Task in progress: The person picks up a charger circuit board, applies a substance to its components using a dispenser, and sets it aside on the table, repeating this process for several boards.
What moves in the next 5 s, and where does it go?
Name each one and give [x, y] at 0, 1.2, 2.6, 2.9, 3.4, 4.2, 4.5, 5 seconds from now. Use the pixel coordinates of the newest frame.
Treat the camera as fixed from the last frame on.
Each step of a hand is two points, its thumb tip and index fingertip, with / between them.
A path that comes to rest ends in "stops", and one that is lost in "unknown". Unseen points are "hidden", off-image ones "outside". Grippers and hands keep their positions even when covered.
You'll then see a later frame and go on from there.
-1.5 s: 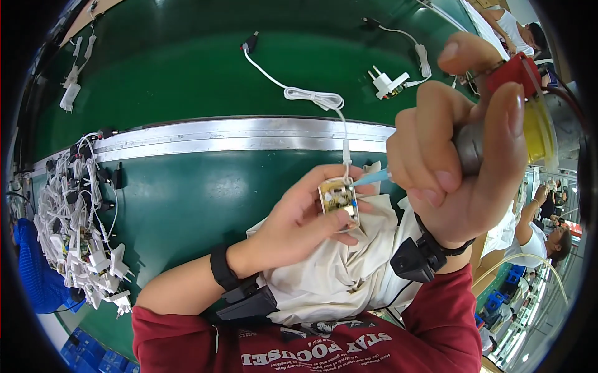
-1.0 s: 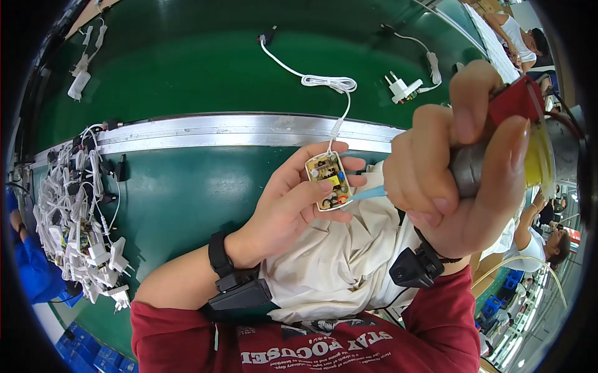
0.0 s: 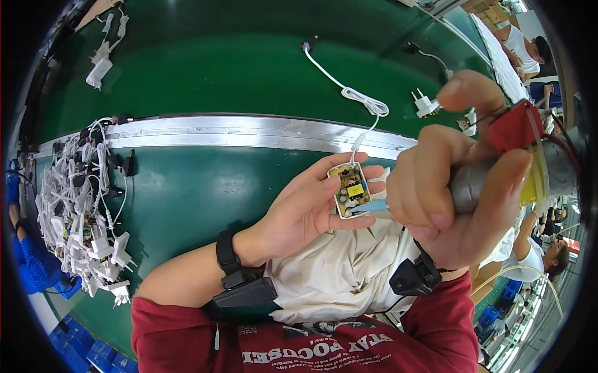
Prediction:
glue dispenser with blue nozzle: [505, 177] [516, 165] [542, 164] [541, 172] [555, 200] [549, 242] [540, 251] [563, 246]
white corded charger with circuit board: [350, 190] [417, 96] stops
white corded charger with circuit board: [98, 73] [113, 62] [364, 238] [356, 233] [347, 218] [343, 216] [341, 221] [354, 227]
left hand: [338, 176]/[365, 157] [130, 62]/[124, 47] [357, 227]/[373, 191] [355, 228]/[372, 189] [348, 211]/[364, 176] [335, 190]/[363, 168] [327, 187]/[367, 170] [337, 187]/[374, 173]
right hand: [545, 151]/[450, 89] [500, 136]/[435, 107] [532, 107]/[472, 108] [543, 114]/[471, 124] [562, 135]/[480, 126] [550, 221]/[475, 176] [536, 257]/[461, 188] unknown

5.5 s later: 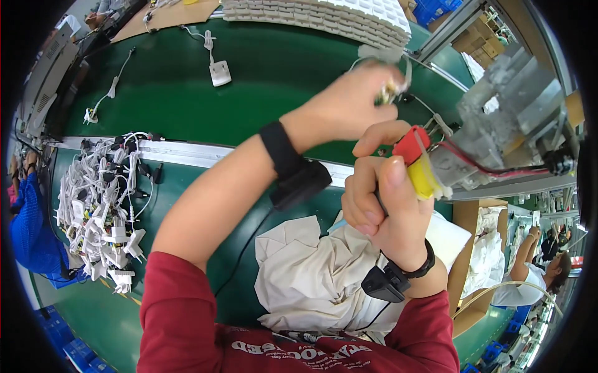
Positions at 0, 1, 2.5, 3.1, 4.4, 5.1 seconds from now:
glue dispenser with blue nozzle: [423, 173] [436, 157] [419, 176] [407, 188] [414, 177] [411, 176]
white corded charger with circuit board: [390, 90] [365, 131] [365, 131] [365, 131] hidden hidden
white corded charger with circuit board: [220, 73] [294, 184] hidden [298, 207] hidden [358, 121]
white corded charger with circuit board: [91, 116] [91, 116] [91, 116] [91, 116] [91, 116] [140, 113]
left hand: [395, 111]/[395, 86] [293, 169]/[304, 157] unknown
right hand: [404, 149]/[364, 145] [407, 131]/[382, 135] [403, 153]/[370, 160] [387, 175]/[366, 172] [391, 157]/[357, 148] [369, 158]/[352, 157]

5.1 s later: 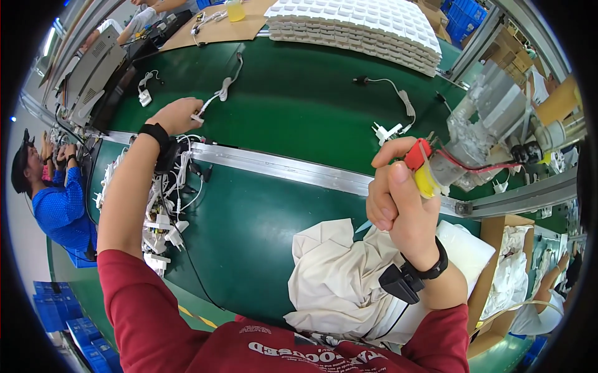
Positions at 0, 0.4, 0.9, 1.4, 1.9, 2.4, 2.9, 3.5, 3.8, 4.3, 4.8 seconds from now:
glue dispenser with blue nozzle: [427, 177] [430, 176] [441, 162] [440, 158] [439, 158] [434, 171] [429, 173] [435, 169] [439, 173] [433, 167] [427, 176]
white corded charger with circuit board: [194, 118] [291, 93] [324, 155] [357, 227] [356, 228] [348, 214] [354, 214] [356, 214] [373, 128] [371, 148] [371, 148]
left hand: [194, 115]/[199, 106] [281, 92]/[287, 86] [337, 154]/[328, 153] [363, 234]/[374, 212] [362, 237]/[375, 213] [352, 217]/[365, 198] [351, 208]/[371, 197] [351, 204]/[373, 197] [390, 139]/[391, 127] [305, 173]/[302, 131] [138, 211]/[133, 198]
right hand: [394, 161]/[382, 163] [399, 157]/[383, 161] [412, 140]/[394, 147] [419, 135]/[400, 142] [424, 132]/[405, 146] [427, 145]/[401, 159] [419, 152]/[398, 162] [426, 152]/[392, 144] [430, 150]/[393, 146] [421, 144]/[390, 145] [408, 153]/[381, 156]

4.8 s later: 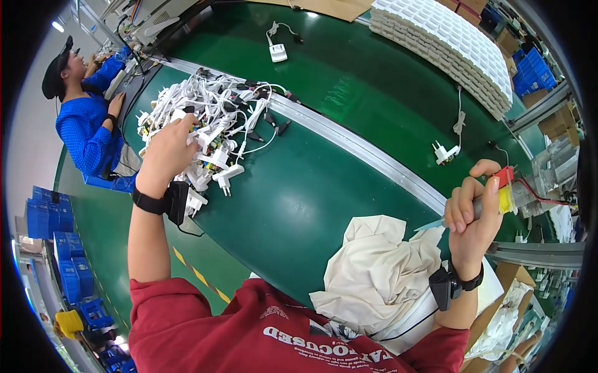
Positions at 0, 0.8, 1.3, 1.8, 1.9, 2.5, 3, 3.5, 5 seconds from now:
white corded charger with circuit board: [194, 131] [267, 31] [408, 161] [409, 229] [408, 229] [408, 217] [409, 213] [416, 217] [458, 156]
left hand: [192, 139]/[191, 124] outside/[299, 8] [425, 151]/[419, 153] [416, 232]/[428, 215] [414, 232]/[427, 215] [414, 215]/[426, 202] [414, 207]/[426, 197] [416, 201]/[431, 198] outside
right hand: [500, 175]/[477, 170] [495, 174]/[473, 172] [504, 172]/[480, 169] [509, 165]/[485, 167] [509, 165]/[484, 168] [518, 171]/[489, 174] [510, 167]/[483, 170] [506, 176]/[476, 176] [489, 168]/[470, 163]

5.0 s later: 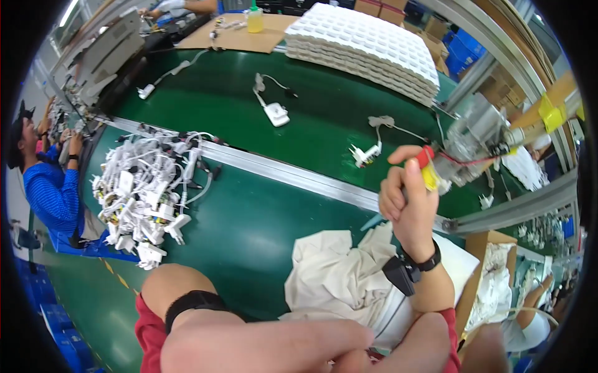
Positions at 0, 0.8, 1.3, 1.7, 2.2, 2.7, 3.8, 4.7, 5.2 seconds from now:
glue dispenser with blue nozzle: [431, 175] [434, 167] [439, 164] [442, 162] [436, 165] [433, 170] [430, 173] [419, 172] [417, 187]
white corded charger with circuit board: [277, 114] [293, 119] [322, 133] [363, 223] [361, 226] [354, 215] [360, 220] [357, 157] [357, 157]
left hand: outside [300, 106]/[288, 101] [322, 125]/[325, 129] [363, 231]/[371, 215] [361, 239]/[373, 217] [353, 220]/[364, 204] [355, 213]/[370, 204] [53, 76]/[76, 57] unknown

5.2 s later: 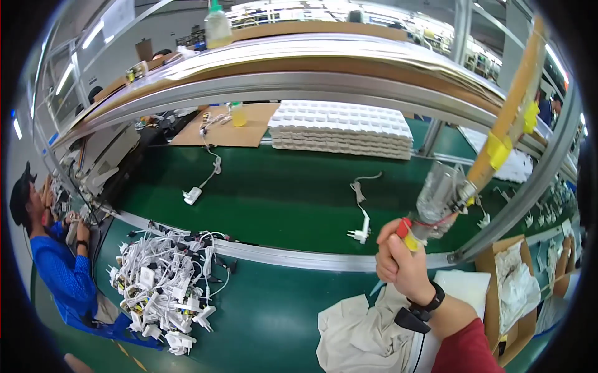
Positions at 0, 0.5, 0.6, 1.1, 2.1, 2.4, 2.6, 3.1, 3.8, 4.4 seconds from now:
glue dispenser with blue nozzle: [412, 240] [431, 217] [432, 216] [427, 217] [425, 215] [426, 214] [427, 211] [429, 213] [415, 218] [411, 223]
white corded charger with circuit board: [192, 195] [192, 195] [192, 195] [208, 194] [291, 236] [306, 233] [347, 275] [366, 289] [363, 296] [361, 298]
left hand: [48, 283]/[37, 246] [90, 275]/[71, 243] [157, 242]/[152, 223] [225, 188]/[222, 184] [293, 228]/[296, 218] [309, 233]/[310, 215] [350, 271]/[353, 256] [373, 288]/[377, 273] [368, 296]/[374, 276] [365, 297]/[372, 279]
right hand: [390, 235]/[383, 241] [412, 212]/[401, 216] [415, 211]/[402, 213] [412, 211]/[403, 216] [410, 206]/[401, 216] [410, 207]/[401, 215] [411, 204]/[402, 211] [417, 203]/[404, 212] [403, 211]/[393, 220] [392, 220]/[381, 222]

